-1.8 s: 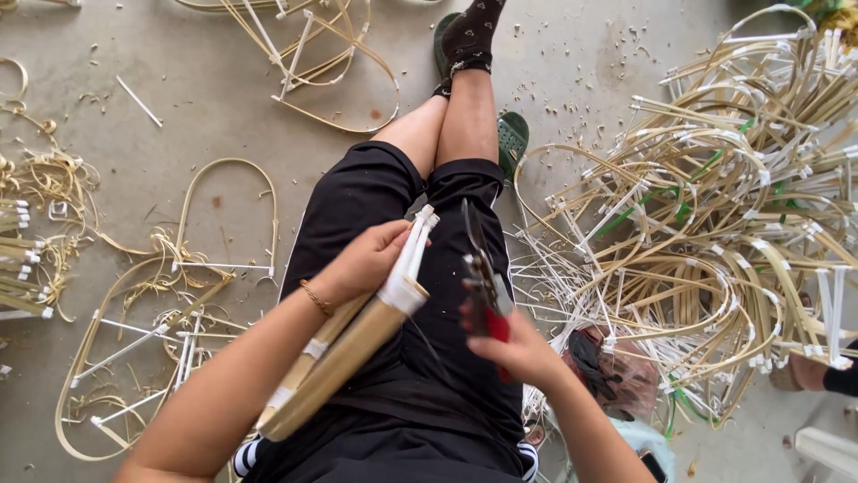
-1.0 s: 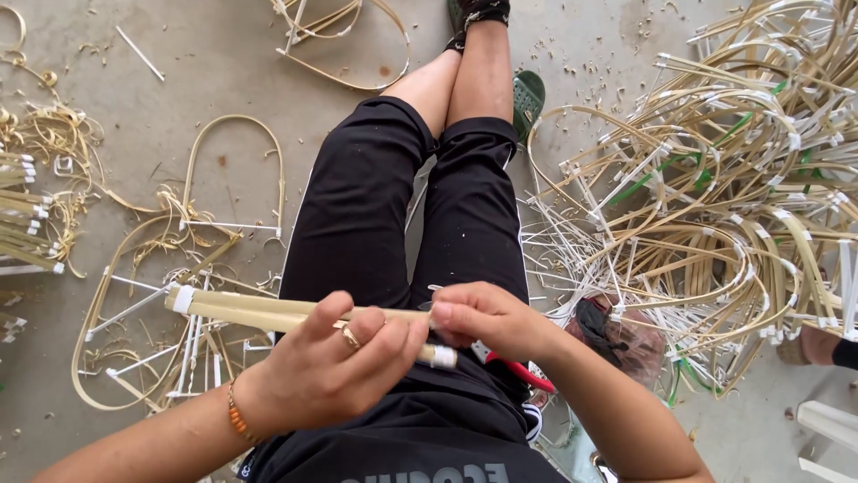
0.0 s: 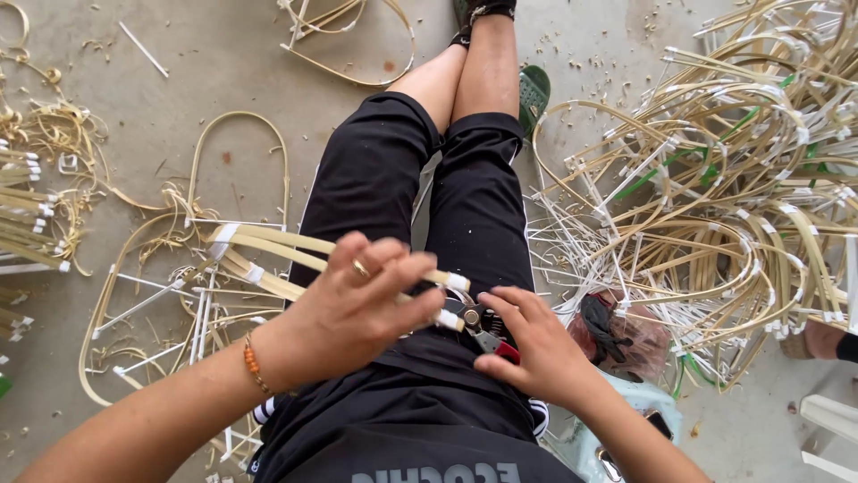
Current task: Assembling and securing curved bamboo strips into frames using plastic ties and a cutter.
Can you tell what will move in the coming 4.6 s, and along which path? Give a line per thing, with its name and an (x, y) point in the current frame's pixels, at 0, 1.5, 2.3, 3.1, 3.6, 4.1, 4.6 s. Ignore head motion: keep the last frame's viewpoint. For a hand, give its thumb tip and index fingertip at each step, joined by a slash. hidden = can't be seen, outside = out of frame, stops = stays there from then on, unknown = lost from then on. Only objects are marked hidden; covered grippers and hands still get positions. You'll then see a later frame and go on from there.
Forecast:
red-handled pruning shears: (485, 333) (498, 290) (461, 314) stops
U-shaped bamboo frame with white crossbar: (298, 266) (403, 377) hidden outside stops
U-shaped bamboo frame with white crossbar: hidden hidden hidden (622, 100) (536, 116) (505, 141) (461, 225)
left hand: (416, 312)/(439, 291) (445, 261)/(457, 266) (350, 107)/(324, 69) (395, 137)/(371, 84) (410, 152)/(414, 125) (414, 215)/(424, 203) (397, 137)/(398, 138)
right hand: (477, 362)/(486, 295) (488, 328)/(485, 291) (540, 256)/(547, 230) (659, 200)/(663, 197) (627, 208)/(670, 166) (557, 211)/(556, 187) (524, 270)/(514, 243)

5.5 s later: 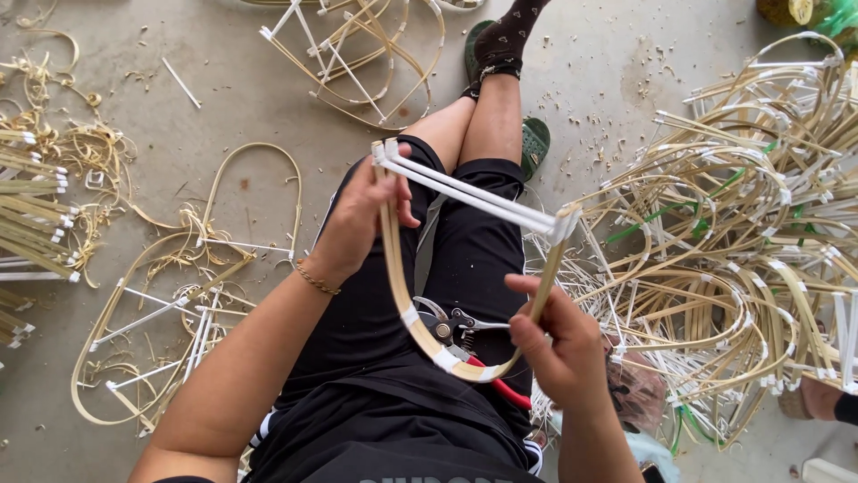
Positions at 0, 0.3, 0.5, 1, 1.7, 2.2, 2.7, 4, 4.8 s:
U-shaped bamboo frame with white crossbar: (466, 268) (448, 246) (441, 250) (430, 158) (434, 44) stops
U-shaped bamboo frame with white crossbar: hidden hidden hidden hidden (599, 246) (461, 274) (474, 259) (346, 337) (331, 330)
left hand: (387, 173)/(408, 154) (329, 135)/(357, 142) (345, 151)/(370, 166) (296, 99)/(323, 119) (371, 184)/(356, 164) (416, 216)/(423, 192) (415, 218)/(401, 164) (441, 347)/(431, 346) (440, 375)/(427, 356)
right hand: (513, 320)/(515, 283) (524, 292)/(508, 262) (517, 297)/(490, 288) (517, 260)/(507, 245) (587, 296)/(596, 287) (540, 289)/(538, 285) (564, 254)/(536, 256) (483, 348)/(473, 371) (448, 362)/(438, 379)

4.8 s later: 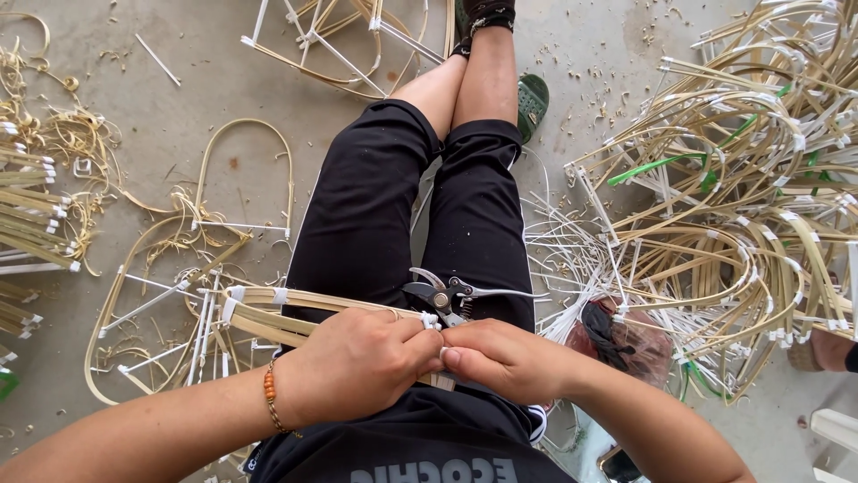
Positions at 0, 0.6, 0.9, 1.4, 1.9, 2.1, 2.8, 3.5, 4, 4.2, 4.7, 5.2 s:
red-handled pruning shears: (449, 302) (490, 319) (540, 295) (507, 324) (494, 316) (490, 308) (490, 327) (522, 220) (526, 286) (499, 370) (492, 372) (492, 372)
U-shaped bamboo frame with white crossbar: (322, 329) (353, 260) (304, 308) (382, 371) (385, 372) (378, 364) (389, 355) (371, 272) (391, 328) (373, 289) (343, 326) (337, 323)
left hand: (438, 371)/(424, 351) (401, 192)/(416, 154) (406, 196)/(432, 167) (447, 266)/(469, 267) (448, 274)/(466, 275) (443, 265)/(463, 269) (445, 282)/(446, 299) (371, 193)/(353, 129) (441, 234)/(449, 237) (425, 219)/(434, 200) (427, 330)/(420, 323) (431, 340)/(414, 332)
right hand: (447, 356)/(438, 371) (509, 348)/(522, 286) (538, 333)/(525, 321) (503, 384)/(500, 296) (485, 362)/(481, 307) (486, 342)/(483, 300) (483, 364)/(479, 329) (483, 258)/(486, 224) (518, 334)/(519, 275) (525, 396)/(517, 338) (478, 318)/(468, 343) (456, 328)/(476, 346)

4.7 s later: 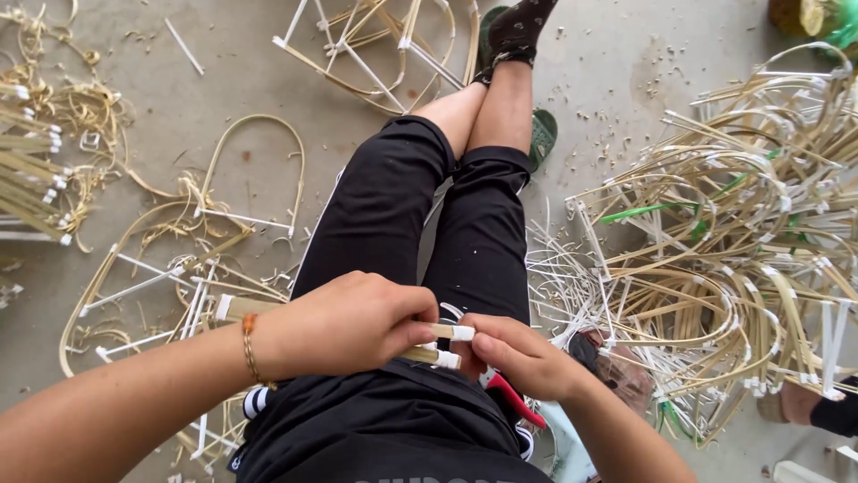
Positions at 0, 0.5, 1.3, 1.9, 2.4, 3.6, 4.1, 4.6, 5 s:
red-handled pruning shears: (499, 385) (499, 385) (499, 385) (499, 385) (531, 345) (504, 350) (478, 302) (436, 367) (438, 353)
U-shaped bamboo frame with white crossbar: (342, 329) (337, 325) (344, 322) (348, 304) (342, 353) (395, 364) (389, 233) (384, 130) (381, 62)
left hand: (428, 342)/(420, 335) (430, 352)/(413, 343) (435, 348)/(427, 342) (435, 297)/(454, 255) (434, 225)/(457, 219) (450, 295)/(464, 295) unknown
right hand: (478, 337)/(462, 361) (455, 344)/(471, 365) (460, 335)/(437, 349) (482, 411)/(498, 335) (509, 392)/(503, 362) (490, 397)/(499, 320) (470, 344)/(476, 318) (460, 399)/(455, 352) (600, 249)/(609, 239)

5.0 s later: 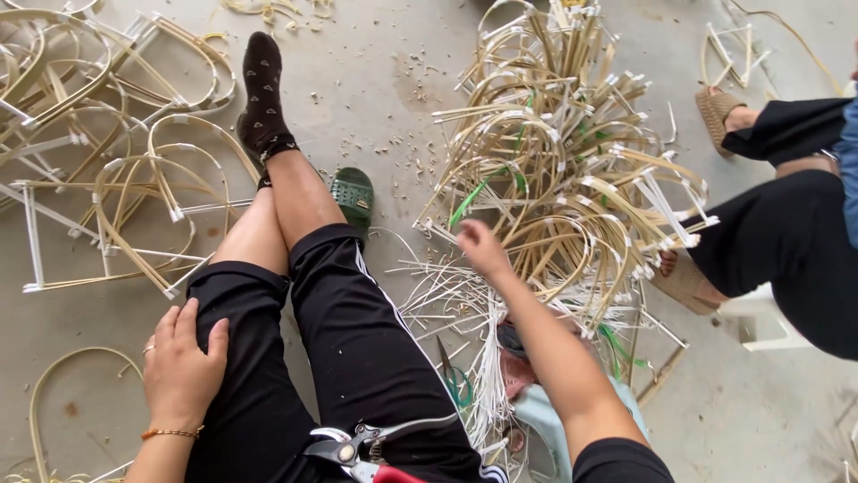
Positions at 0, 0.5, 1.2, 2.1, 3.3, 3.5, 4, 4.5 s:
red-handled pruning shears: (362, 463) (362, 463) (362, 463) (362, 463) (362, 463) (362, 463) (435, 384) (397, 407)
U-shaped bamboo frame with white crossbar: hidden hidden (296, 318) (285, 413) (238, 412) (173, 482) outside outside
left hand: (223, 323)/(190, 301) (223, 324)/(195, 305) (211, 313)/(218, 282) (182, 386)/(145, 350) (91, 361)/(103, 345) (85, 379)/(116, 364) (264, 429)/(281, 403) (279, 443)/(290, 414)
right hand: (457, 239)/(461, 224) (507, 204)/(539, 192) (348, 405)/(346, 374) (365, 342)/(350, 307) (348, 428)/(336, 369) (395, 482)/(373, 405) (443, 423)/(430, 409) (401, 453)/(397, 421)

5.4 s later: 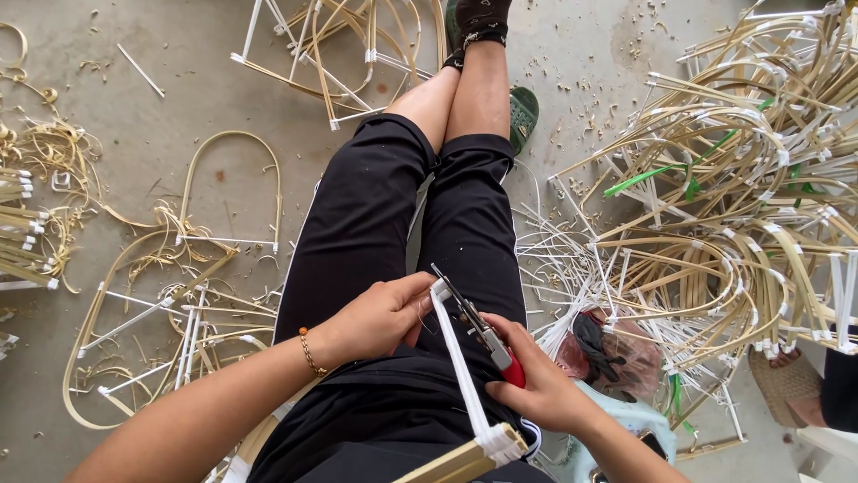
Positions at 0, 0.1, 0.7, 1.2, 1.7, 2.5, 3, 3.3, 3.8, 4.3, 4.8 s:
red-handled pruning shears: (488, 338) (487, 338) (468, 315) (443, 358) (441, 350) stops
U-shaped bamboo frame with white crossbar: (382, 423) (379, 417) (314, 293) hidden hidden hidden hidden hidden hidden hidden hidden
U-shaped bamboo frame with white crossbar: hidden hidden hidden hidden (636, 280) (481, 202) (476, 201) (408, 160) (431, 166) (480, 193) (514, 216)
crumpled black cloth: (595, 349) (595, 349) (595, 349) (595, 349) (595, 349) (595, 349) (595, 349) (595, 349) (595, 349) (590, 317) hidden
left hand: (431, 297)/(442, 305) (431, 299)/(440, 308) (333, 188)/(350, 190) (393, 194)/(381, 151) (397, 203)/(386, 174) (438, 211)/(450, 203) (440, 218)/(444, 222) (401, 214)/(410, 213) (410, 249)/(419, 234) (435, 265)/(444, 255) (452, 276)/(473, 258)
right hand: (490, 391)/(479, 316) (484, 388)/(476, 316) (474, 356)/(471, 316) (469, 397)/(451, 343) (611, 313)/(605, 306) (568, 273)/(545, 232) (542, 242)/(524, 200) (454, 265)/(454, 229) (575, 314)/(581, 313) (597, 317)/(594, 303) (520, 177)/(522, 175)

